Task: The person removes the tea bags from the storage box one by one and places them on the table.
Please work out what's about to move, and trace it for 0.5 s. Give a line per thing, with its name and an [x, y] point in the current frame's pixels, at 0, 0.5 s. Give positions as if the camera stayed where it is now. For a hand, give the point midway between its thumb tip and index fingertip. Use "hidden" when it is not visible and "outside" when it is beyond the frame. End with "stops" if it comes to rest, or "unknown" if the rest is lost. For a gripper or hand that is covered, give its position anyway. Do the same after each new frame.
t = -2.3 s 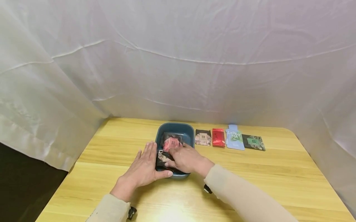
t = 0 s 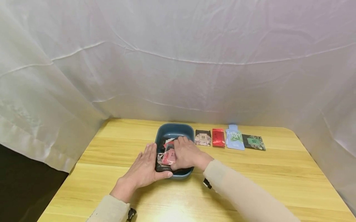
black tea bag with pink label: [170, 157] [182, 148]
right hand: [174, 156] [187, 147]

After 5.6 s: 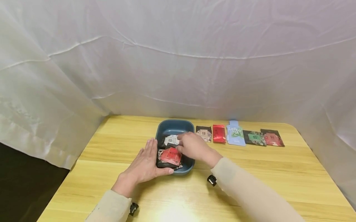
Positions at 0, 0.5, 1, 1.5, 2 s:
black tea bag with bright red label: [171, 155] [169, 155] [169, 155] [170, 153] [178, 147]
right hand: [178, 147] [175, 159] [175, 157] [176, 154] [184, 146]

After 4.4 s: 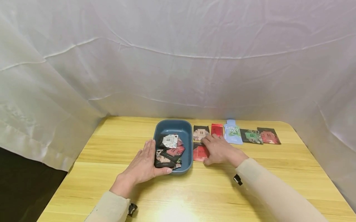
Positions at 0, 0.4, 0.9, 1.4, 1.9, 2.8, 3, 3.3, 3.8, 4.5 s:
black tea bag with white label: [170, 141] [170, 141] [170, 141] [168, 141] [168, 144] [167, 148] [167, 149] [166, 150] [167, 154] [171, 161]
right hand: [203, 151] [203, 147] [183, 138] [168, 149] [167, 154] [168, 157] [168, 158] [166, 150] [166, 153] [176, 153]

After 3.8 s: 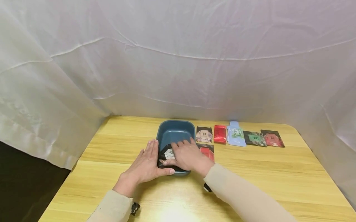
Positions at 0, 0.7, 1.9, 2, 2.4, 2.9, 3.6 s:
black tea bag with white label: [169, 154] [173, 161] [172, 158] [172, 158] [173, 157] [173, 150] [189, 149]
right hand: [168, 153] [178, 153] [175, 158] [176, 158] [176, 156] [178, 150] [192, 148]

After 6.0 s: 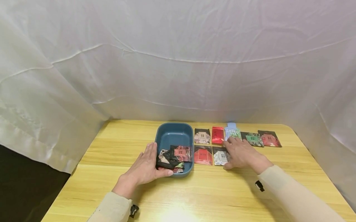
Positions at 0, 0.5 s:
right hand: [223, 155] [210, 144]

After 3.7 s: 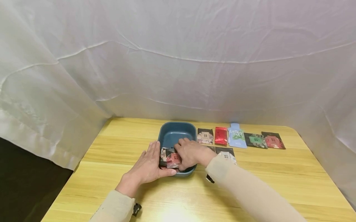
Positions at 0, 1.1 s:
black tea bag with pink label: [174, 160] [175, 152]

